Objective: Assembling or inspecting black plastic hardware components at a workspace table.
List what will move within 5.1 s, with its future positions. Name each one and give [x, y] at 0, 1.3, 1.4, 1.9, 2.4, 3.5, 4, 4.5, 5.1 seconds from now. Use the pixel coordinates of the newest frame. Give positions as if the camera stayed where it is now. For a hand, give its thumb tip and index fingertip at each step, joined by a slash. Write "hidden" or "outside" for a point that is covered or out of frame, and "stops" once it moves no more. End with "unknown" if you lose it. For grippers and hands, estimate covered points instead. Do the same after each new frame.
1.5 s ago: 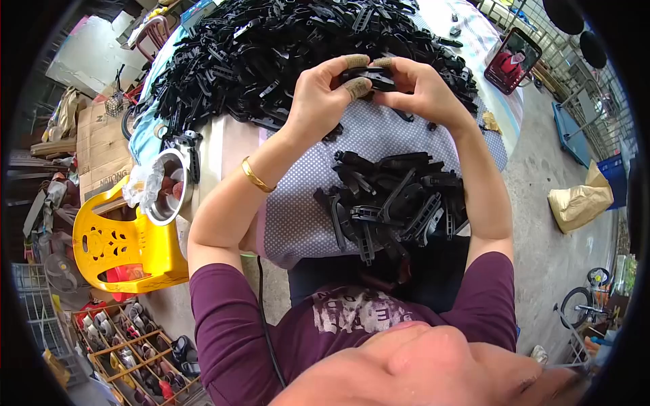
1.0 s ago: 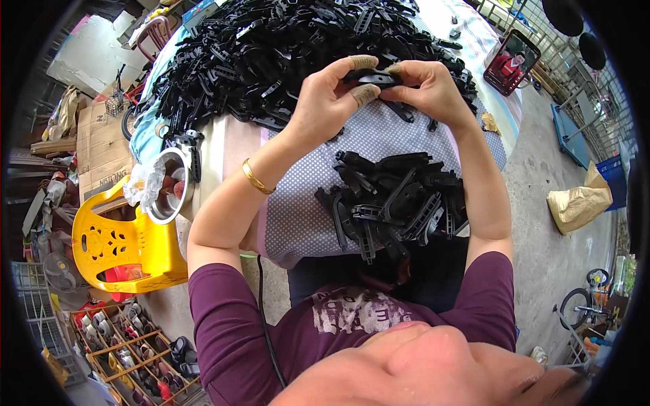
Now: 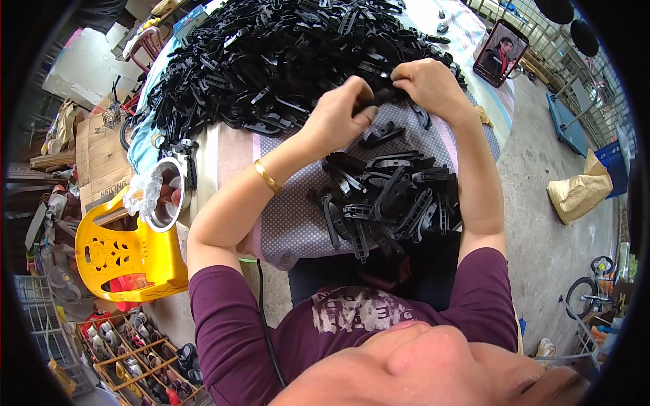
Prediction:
black plastic clip: [378, 97] [357, 91] [364, 94] [358, 87] [378, 135] hidden hidden hidden hidden
black plastic clip: hidden hidden hidden hidden hidden [423, 110] [402, 107] [398, 108] [410, 156]
left hand: [373, 111]/[365, 98] [343, 86]/[350, 85] [346, 92]/[350, 88] [345, 93]/[352, 64] [383, 148]/[391, 129] [393, 131]/[394, 113] [381, 104]/[391, 95] [394, 115]/[398, 88] [406, 154]/[411, 146]
right hand: [399, 82]/[395, 76] [369, 95]/[358, 84] [368, 97]/[359, 88] [366, 101]/[359, 83] [419, 108]/[433, 93] [428, 123]/[424, 105] [401, 118]/[398, 101] [404, 126]/[400, 107] [441, 112]/[447, 104]

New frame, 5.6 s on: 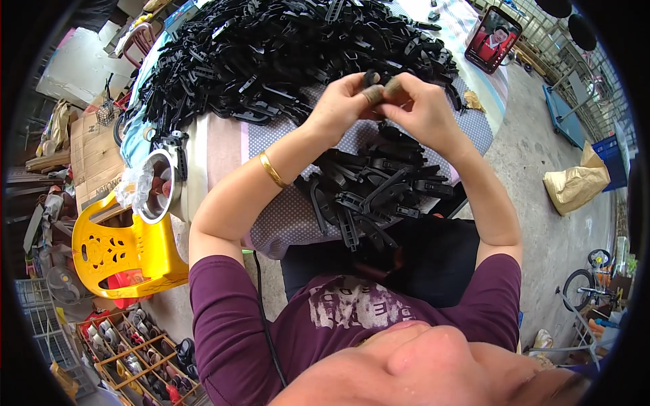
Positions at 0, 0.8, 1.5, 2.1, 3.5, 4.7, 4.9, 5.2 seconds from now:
black plastic clip: [372, 83] [383, 87] [379, 88] [392, 132] [392, 132] hidden hidden hidden
black plastic clip: hidden hidden hidden [435, 95] [375, 83] [390, 114] [404, 137] [397, 130]
left hand: [381, 85]/[385, 85] [362, 82]/[369, 76] [381, 96]/[384, 72] [374, 77]/[393, 59] [360, 95]/[365, 78] [381, 123]/[381, 105] [393, 141]/[395, 132] [378, 99]/[376, 79]
right hand: [382, 106]/[388, 95] [389, 95]/[388, 78] [387, 107]/[384, 86] [441, 101]/[440, 87] [392, 90]/[385, 79] [409, 90]/[409, 76] [407, 90]/[416, 73] [415, 83]/[414, 76]

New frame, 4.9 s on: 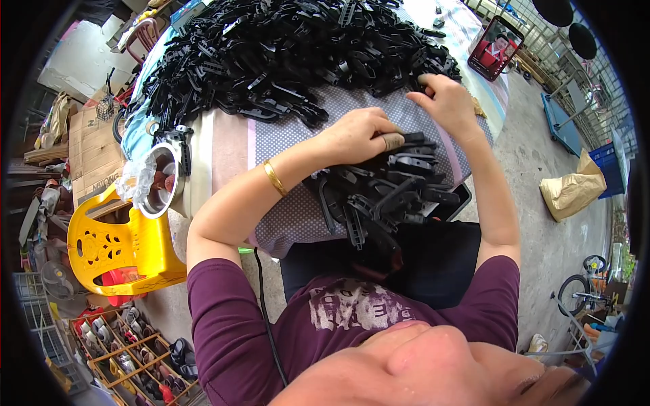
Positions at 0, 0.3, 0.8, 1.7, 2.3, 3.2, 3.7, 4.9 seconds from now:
black plastic clip: hidden [417, 86] [381, 100] [386, 95] [397, 127] hidden hidden hidden
black plastic clip: hidden hidden hidden hidden hidden [396, 117] [401, 120] [380, 103]
left hand: [398, 142]/[400, 134] [384, 101]/[382, 81] [367, 105]/[370, 89] [386, 99]/[388, 83] [395, 132]/[400, 122] [398, 88]/[402, 75] [397, 69]/[383, 40] [366, 93]/[375, 89]
right hand: [412, 93]/[421, 77] [419, 86]/[419, 80] [400, 99]/[394, 92] [396, 110]/[396, 86] [431, 83]/[444, 66] [424, 85]/[429, 70] [399, 133]/[387, 116] [380, 114]/[384, 95]

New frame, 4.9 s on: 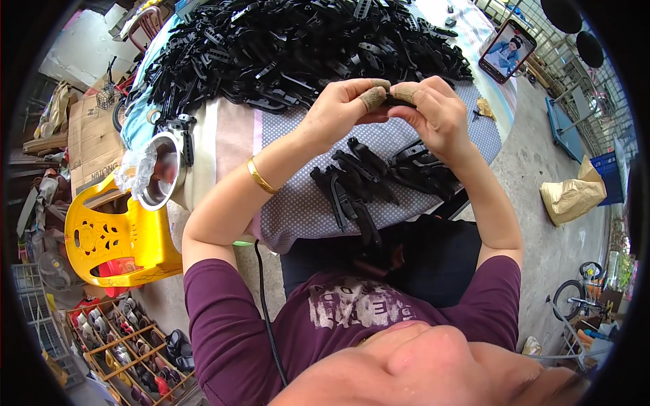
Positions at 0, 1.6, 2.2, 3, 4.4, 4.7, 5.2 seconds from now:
black plastic clip: [392, 100] [392, 148] [392, 148] hidden hidden hidden hidden
black plastic clip: hidden [430, 66] [391, 85] [385, 105] [385, 146] [385, 146] hidden
black plastic clip: hidden hidden hidden hidden hidden [326, 82] [334, 70]
left hand: [379, 89]/[388, 86] [403, 86]/[392, 82] [363, 75]/[378, 74] [380, 91]/[387, 103] [297, 98]/[310, 83] [300, 78]/[305, 68] [316, 58]/[332, 64]
right hand: [393, 111]/[398, 92] [423, 66]/[432, 49] [402, 95]/[404, 82] [400, 105]/[397, 96] [338, 100]/[349, 85] [344, 101]/[339, 90] [337, 84]/[330, 63]

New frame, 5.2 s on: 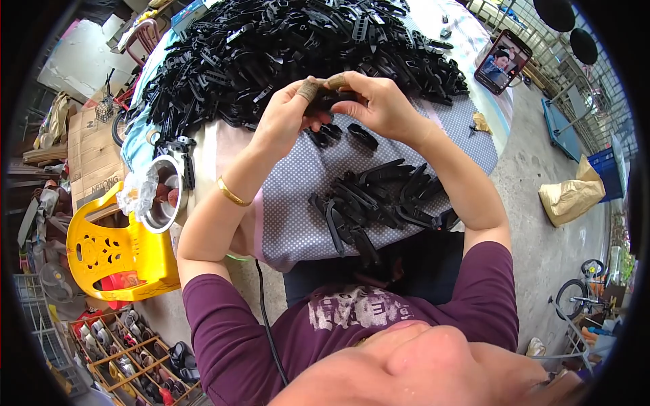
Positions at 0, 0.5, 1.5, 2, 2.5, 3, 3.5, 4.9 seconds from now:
black plastic clip: [331, 96] [332, 101] [354, 180] [354, 180] [354, 180] [354, 180] hidden hidden
black plastic clip: [363, 137] [363, 137] [350, 122] [334, 103] [324, 103] [333, 104] [350, 150] hidden
left hand: [313, 81]/[328, 86] [323, 110]/[326, 96] [309, 115]/[312, 98] [286, 89]/[286, 82] [317, 98]/[321, 97] [321, 112]/[321, 90] [342, 160]/[353, 138] [320, 105]/[326, 84]
right hand: [335, 107]/[327, 87] [338, 110]/[334, 79] [355, 137]/[348, 123] [345, 109]/[330, 92] [342, 110]/[332, 97] [340, 117]/[339, 92] [337, 112]/[327, 104] [339, 101]/[336, 86]

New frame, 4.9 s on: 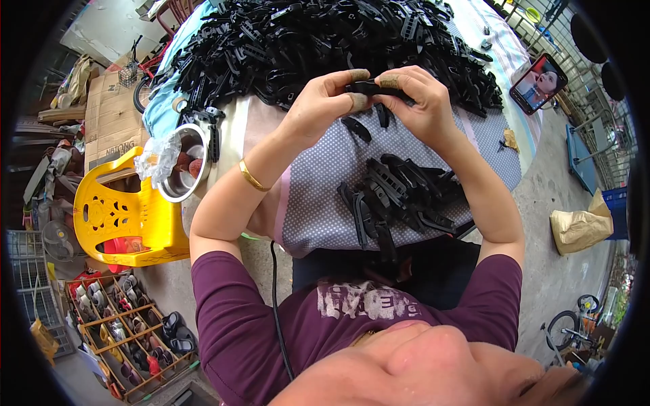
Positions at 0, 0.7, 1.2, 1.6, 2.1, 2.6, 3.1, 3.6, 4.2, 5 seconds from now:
black plastic clip: [376, 90] [372, 103] [404, 149] [404, 149] [404, 149] [404, 149] hidden hidden hidden hidden
black plastic clip: hidden hidden hidden [356, 70] [368, 76] [373, 96] [405, 154] hidden hidden hidden
black plastic clip piece: hidden hidden hidden [370, 92] [372, 91] [377, 100] [405, 156] hidden hidden hidden
black plastic clip piece: hidden hidden hidden hidden hidden hidden hidden [379, 81] [368, 75] [356, 96]
black plastic clip piece: hidden hidden hidden hidden hidden hidden hidden [400, 81] [387, 101] [372, 100]
left hand: [362, 96]/[370, 77] [374, 118]/[386, 92] [343, 80]/[356, 66] [345, 69]/[353, 67] [359, 82]/[368, 78] [365, 107]/[369, 84] [392, 167]/[406, 144] [373, 92]/[381, 79] [354, 91]/[359, 83] [361, 103]/[367, 101]
right hand: [381, 95]/[380, 79] [390, 107]/[383, 95] [387, 120]/[381, 103] [385, 94]/[373, 78] [382, 97]/[378, 81] [383, 113]/[381, 83] [415, 78]/[409, 70] [410, 88]/[402, 68] [376, 106]/[390, 89] [380, 104]/[376, 93]

